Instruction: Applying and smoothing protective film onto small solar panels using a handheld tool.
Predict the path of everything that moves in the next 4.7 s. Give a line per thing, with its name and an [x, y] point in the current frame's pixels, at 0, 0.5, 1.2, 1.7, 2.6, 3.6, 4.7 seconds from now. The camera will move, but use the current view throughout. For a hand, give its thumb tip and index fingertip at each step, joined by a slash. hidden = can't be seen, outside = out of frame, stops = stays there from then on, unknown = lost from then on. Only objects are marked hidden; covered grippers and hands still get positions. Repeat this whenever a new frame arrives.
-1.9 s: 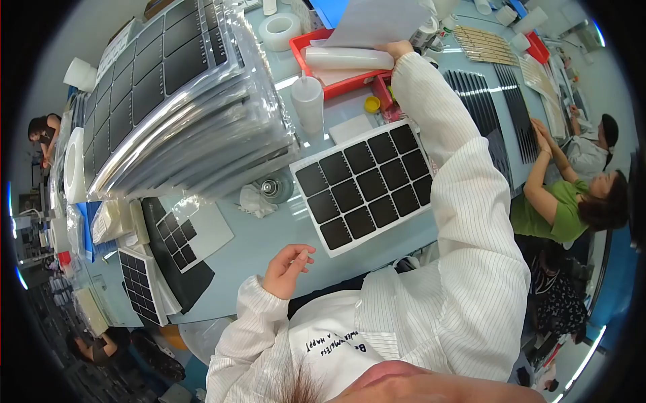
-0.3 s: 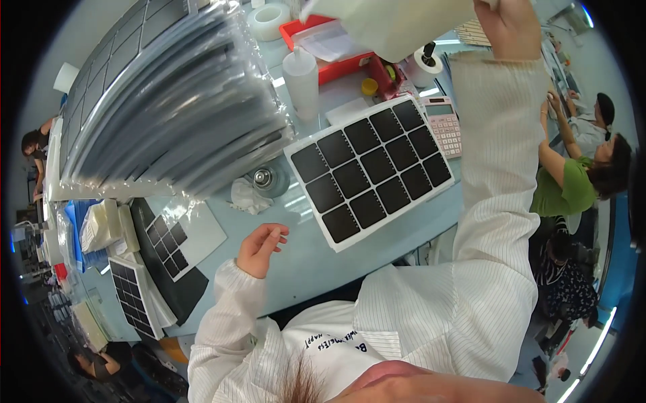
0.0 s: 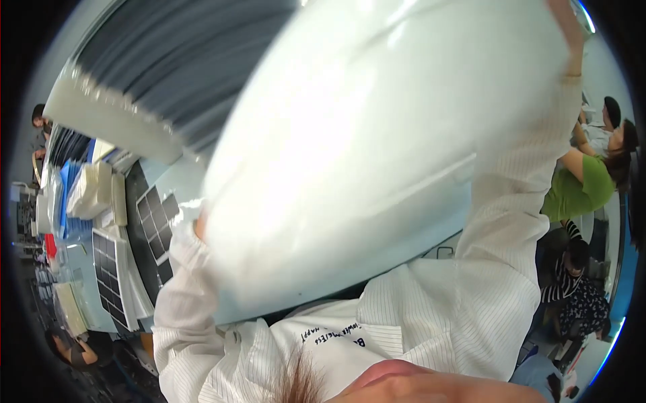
stack of glossy translucent film sheets: [373, 141] [250, 326] [254, 285] [249, 265] [244, 264] [243, 259] [242, 270]
left hand: [246, 187]/[263, 188] [210, 250]/[269, 238] [199, 309]/[207, 276] [198, 278]/[178, 247] [193, 274]/[164, 254] [192, 273]/[182, 257] [183, 278]/[179, 270]

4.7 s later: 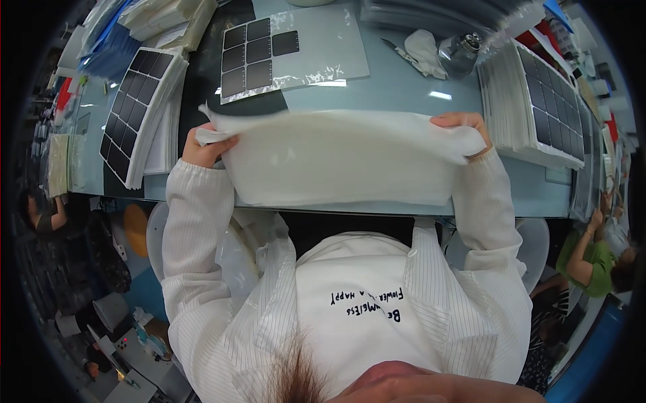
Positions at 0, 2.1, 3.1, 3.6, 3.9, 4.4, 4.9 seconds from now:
stack of glossy translucent film sheets: [341, 156] [353, 155] [346, 135] [330, 123] [292, 75] [292, 74] [285, 72]
left hand: [235, 140]/[235, 129] [248, 126]/[254, 121] [260, 155]/[260, 144] [237, 151]/[232, 127] [208, 103]/[187, 84] [206, 109]/[202, 83] [282, 122]/[284, 97]
right hand: [447, 134]/[443, 126] [446, 127]/[441, 116] [432, 144]/[429, 124] [416, 115]/[413, 101] [369, 57]/[370, 49] [353, 50]/[362, 39] [358, 60]/[380, 34]

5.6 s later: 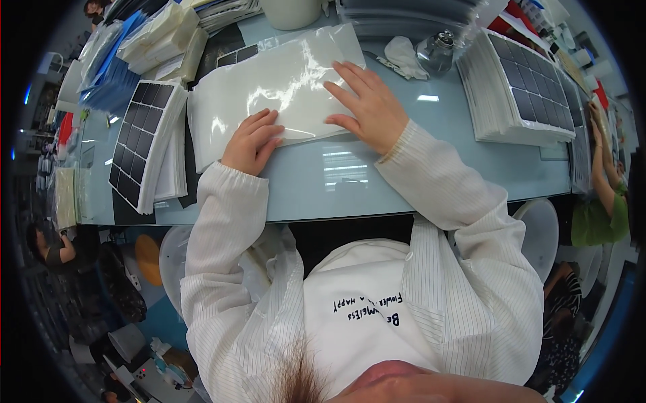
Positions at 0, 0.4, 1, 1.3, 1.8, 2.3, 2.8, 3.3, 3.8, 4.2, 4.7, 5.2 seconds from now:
stack of glossy translucent film sheets: [278, 96] [270, 99] [271, 90] stops
single translucent film sheet: hidden hidden [281, 83] [305, 101] [351, 164] [356, 174] [364, 164] [357, 164] [359, 157] [348, 155] [355, 156] [362, 156]
left hand: [276, 142]/[278, 129] [272, 148]/[275, 130] [270, 118]/[273, 110] [255, 145]/[269, 128] [259, 217]/[283, 204] [267, 221]/[285, 210] [308, 183]/[314, 149] [306, 200]/[309, 164] [307, 200]/[312, 162] [292, 200]/[294, 160] [297, 197]/[294, 156] [304, 202]/[311, 155]
right hand: [329, 119]/[328, 82] [319, 117]/[316, 81] [324, 105]/[309, 77] [385, 107]/[356, 98] [441, 201]/[419, 190] [436, 234]/[431, 209] [442, 212]/[437, 194] [459, 206]/[459, 173] [413, 180]/[403, 136] [423, 190]/[404, 137] [436, 199]/[419, 121] [414, 167]/[402, 111]

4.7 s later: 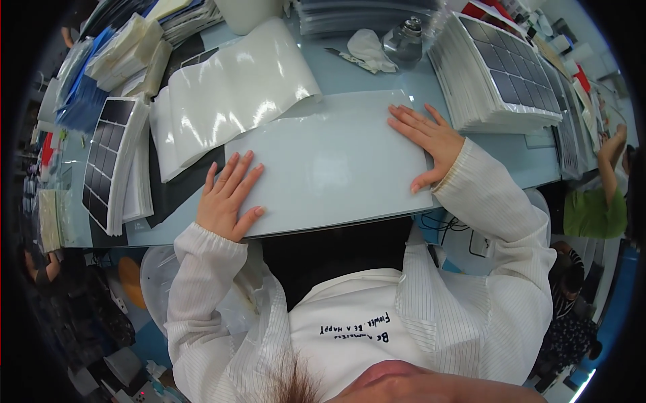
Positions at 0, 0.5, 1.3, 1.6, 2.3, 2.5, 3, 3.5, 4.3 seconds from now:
single translucent film sheet: [328, 163] [311, 171] [350, 181] stops
small solar panel with fifteen black cells: [511, 64] [511, 64] [511, 64] [511, 64] [511, 64] [511, 64] [511, 64] [511, 73] [486, 97]
left hand: [265, 210]/[259, 167] [271, 216]/[273, 165] [223, 147]/[222, 112] [222, 136]/[220, 101] [283, 211]/[290, 165] unknown
right hand: [416, 202]/[392, 119] [389, 169]/[372, 109] unknown

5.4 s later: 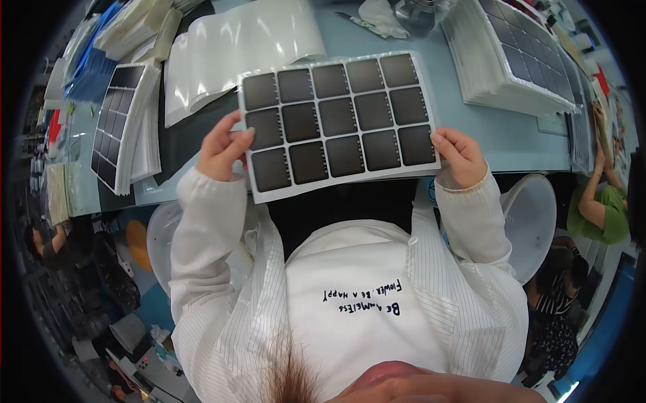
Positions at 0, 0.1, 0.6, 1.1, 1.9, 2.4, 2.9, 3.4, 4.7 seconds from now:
small solar panel with fifteen black cells: [338, 119] [339, 127] [349, 131] [352, 128] stops
left hand: [249, 133]/[247, 113] [262, 142]/[257, 127] [275, 140]/[268, 135] [273, 133]/[267, 146] [270, 120]/[262, 129] [268, 118]/[259, 129] [271, 128]/[262, 136] [274, 138]/[272, 116] [272, 138]/[269, 116]
right hand: [434, 139]/[426, 140] [430, 143]/[423, 145] [437, 150]/[437, 153] [441, 146]/[443, 148] [442, 141]/[445, 145] [439, 143]/[443, 147] [443, 148]/[447, 151] [443, 147]/[448, 151] [442, 151]/[440, 129]

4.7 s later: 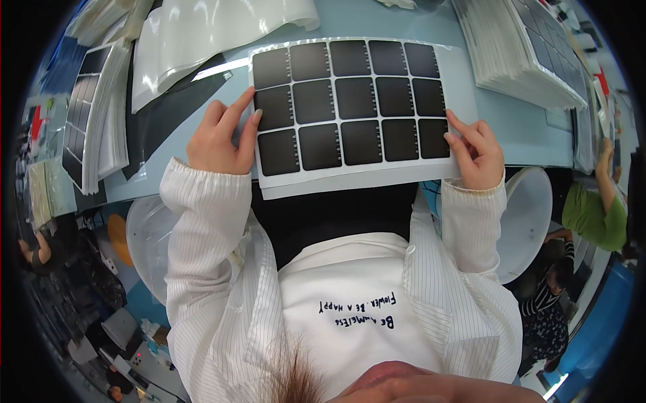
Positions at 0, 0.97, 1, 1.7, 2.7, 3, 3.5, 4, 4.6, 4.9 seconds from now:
small craft knife: outside outside outside outside outside [539, 72] [449, 59] [430, 51] [426, 55] [425, 57]
left hand: [255, 116]/[252, 90] [238, 127]/[242, 98] [236, 128]/[240, 99] [234, 130]/[235, 100] [373, 60]/[381, 43] [411, 47]/[451, 47] [405, 55]/[449, 28] [403, 44]/[449, 26] stops
right hand: [452, 138]/[451, 113] [446, 138]/[445, 112] [444, 138]/[443, 112] [490, 154]/[488, 133] outside [522, 83]/[523, 73] [444, 78]/[447, 68] [431, 76]/[433, 69] unknown

